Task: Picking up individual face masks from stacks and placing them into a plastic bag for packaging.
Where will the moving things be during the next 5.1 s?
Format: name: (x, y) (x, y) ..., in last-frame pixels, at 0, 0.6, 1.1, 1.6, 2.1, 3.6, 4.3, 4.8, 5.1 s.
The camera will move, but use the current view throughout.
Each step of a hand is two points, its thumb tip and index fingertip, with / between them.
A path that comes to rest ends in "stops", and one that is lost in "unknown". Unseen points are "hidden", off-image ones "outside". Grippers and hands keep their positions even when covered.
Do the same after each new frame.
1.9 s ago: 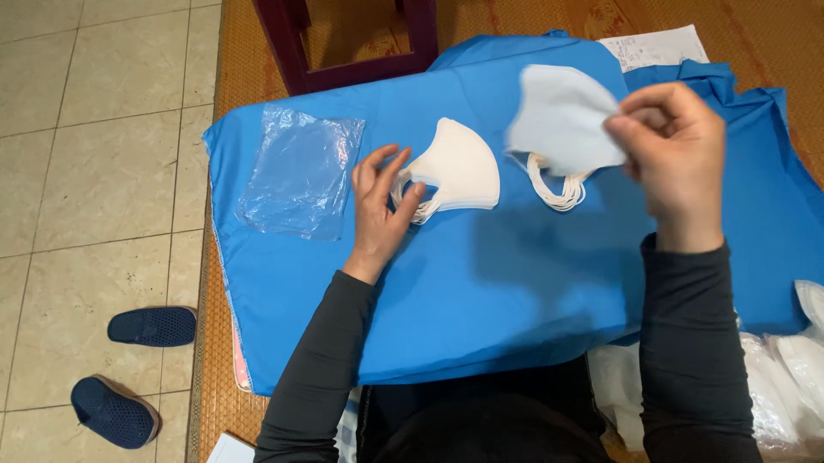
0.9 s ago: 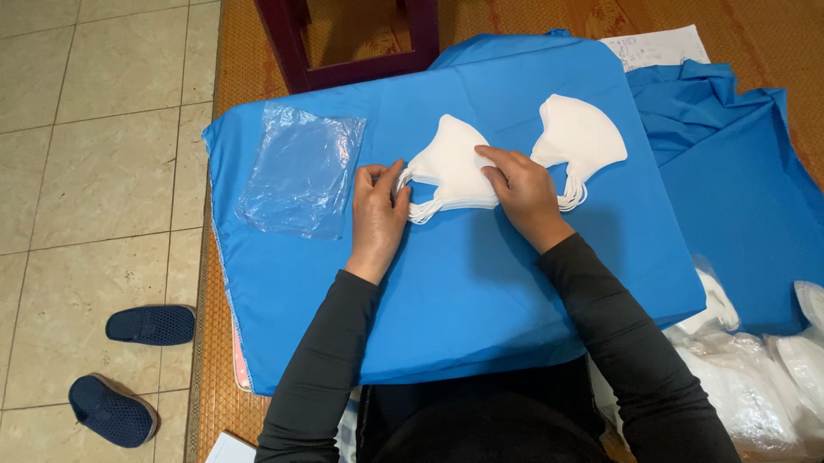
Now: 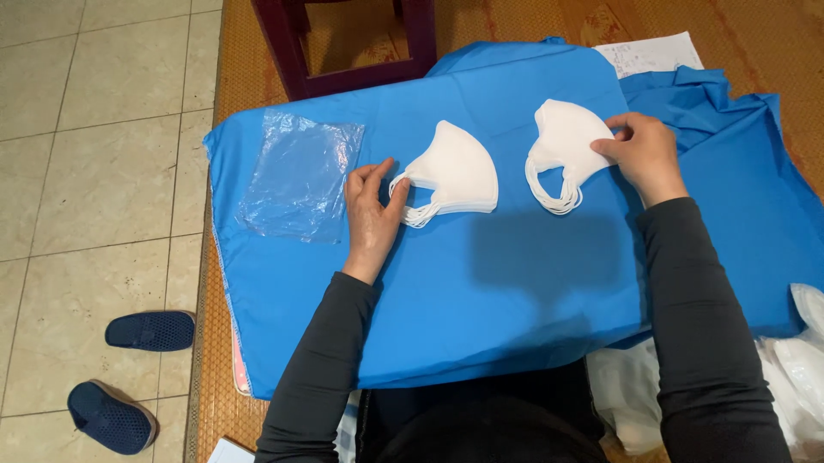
white face mask: (574, 139) (584, 129) (465, 140) (454, 162) (456, 165) (456, 165) hidden hidden hidden
white face mask: hidden hidden (581, 134) (581, 134) (581, 134) (585, 138) (461, 148) (454, 164) (456, 166)
left hand: (405, 182)/(391, 160) (408, 184)/(397, 157) (424, 193)/(403, 148) (404, 190)/(397, 162) (408, 191)/(395, 167) (408, 183)/(397, 160) (406, 182)/(391, 150) (405, 196)/(399, 166) (410, 192)/(396, 164)
right hand: (594, 144)/(606, 124) (616, 122)/(619, 118) (508, 145)/(510, 118) (488, 165)/(478, 145) (500, 161)/(495, 146) (622, 133)/(622, 131) (500, 156)/(501, 124) (491, 168)/(477, 149) (504, 159)/(497, 135)

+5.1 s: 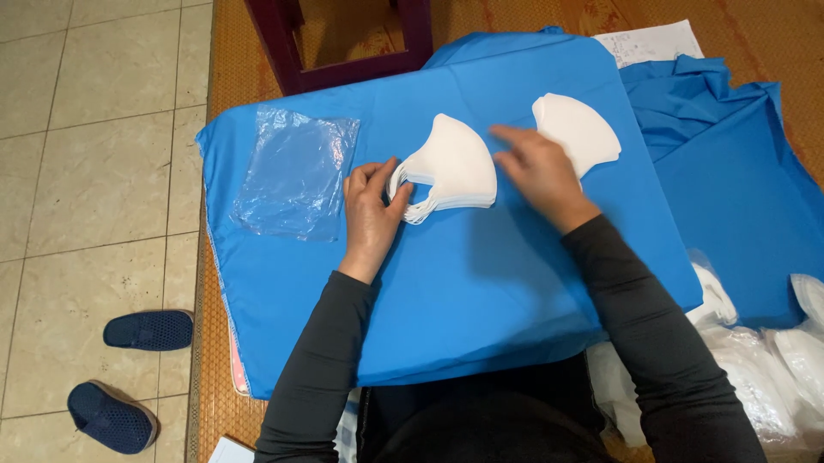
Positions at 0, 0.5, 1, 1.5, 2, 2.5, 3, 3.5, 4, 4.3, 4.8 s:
white face mask: (577, 131) (575, 134) (583, 126) (478, 147) (453, 154) (452, 159) (452, 160) (452, 160) hidden hidden hidden
white face mask: hidden hidden hidden hidden (578, 132) (578, 132) (573, 133) (581, 127) (472, 134) (457, 149) (452, 158)
left hand: (407, 188)/(393, 160) (401, 178)/(389, 157) (402, 180)/(392, 156) (431, 200)/(406, 144) (400, 182)/(393, 154) (406, 193)/(395, 167) (405, 177)/(387, 157) (405, 179)/(390, 155) (433, 201)/(405, 143) (402, 181)/(383, 145) (401, 190)/(388, 155)
right hand: (502, 153)/(494, 129) (593, 138)/(611, 110) (623, 121)/(620, 112) (535, 147)/(531, 117) (493, 159)/(482, 135) (493, 162)/(477, 148) (597, 137)/(611, 107) (620, 123)/(619, 113) (526, 137)/(527, 111) (499, 157)/(501, 124) (489, 164)/(474, 146)

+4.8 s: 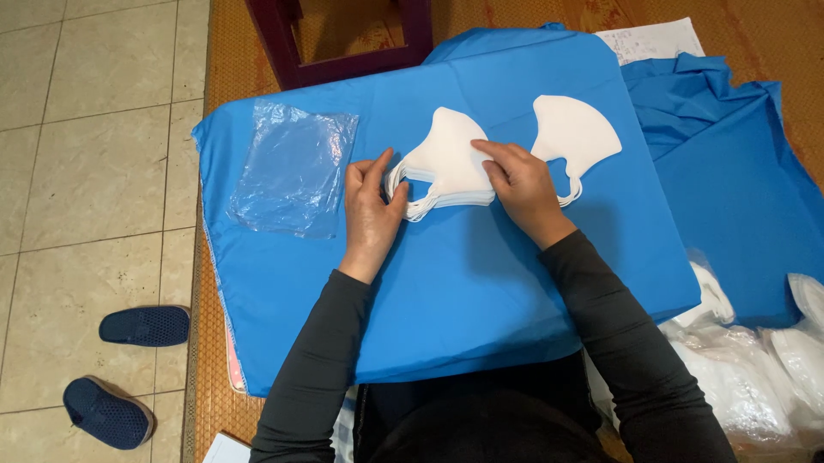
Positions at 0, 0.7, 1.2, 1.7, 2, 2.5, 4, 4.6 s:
white face mask: (575, 131) (575, 131) (572, 129) (566, 126) (483, 135) (451, 149) stops
white face mask: hidden hidden hidden hidden hidden (576, 130) (579, 125) (500, 141)
left hand: (400, 186)/(387, 151) (401, 176)/(384, 153) (398, 176)/(384, 154) (406, 177)/(393, 148) (427, 201)/(411, 141) (398, 177)/(389, 149) (399, 173)/(390, 153) (426, 197)/(415, 146)
right hand: (489, 161)/(473, 142) (586, 131)/(601, 98) (598, 127)/(606, 109) (604, 114)/(605, 114) (536, 133)/(537, 110) (490, 154)/(486, 126) (618, 117)/(618, 113) (557, 126)/(553, 117)

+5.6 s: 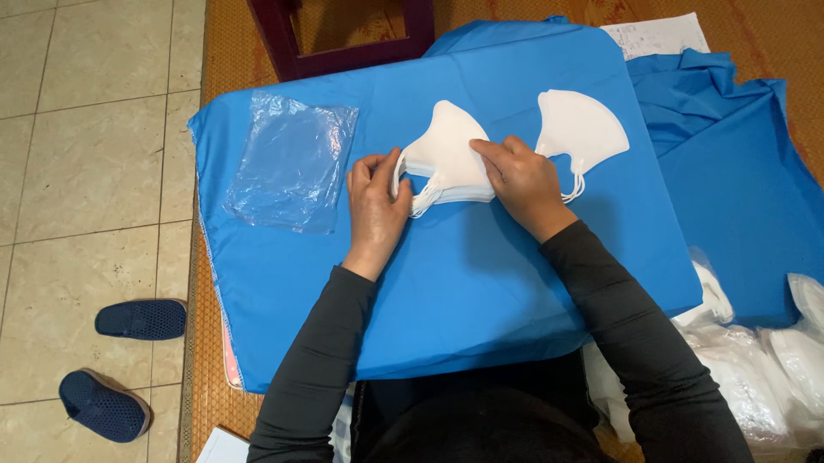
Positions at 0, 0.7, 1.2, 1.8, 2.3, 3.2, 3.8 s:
white face mask: (583, 129) (578, 129) (569, 124) (460, 136) (454, 146) (458, 146) hidden
white face mask: hidden hidden hidden (582, 127) (582, 127) (568, 127) (460, 134)
left hand: (405, 184)/(397, 152) (405, 174)/(393, 146) (417, 176)/(407, 142) (403, 170)/(387, 136) (402, 180)/(390, 144) (425, 181)/(416, 145) (401, 167)/(376, 130)
right hand: (489, 155)/(474, 145) (602, 133)/(616, 94) (606, 113)/(601, 111) (500, 138)/(501, 100) (493, 150)/(483, 137) (599, 128)/(599, 134) (497, 146)/(501, 104)

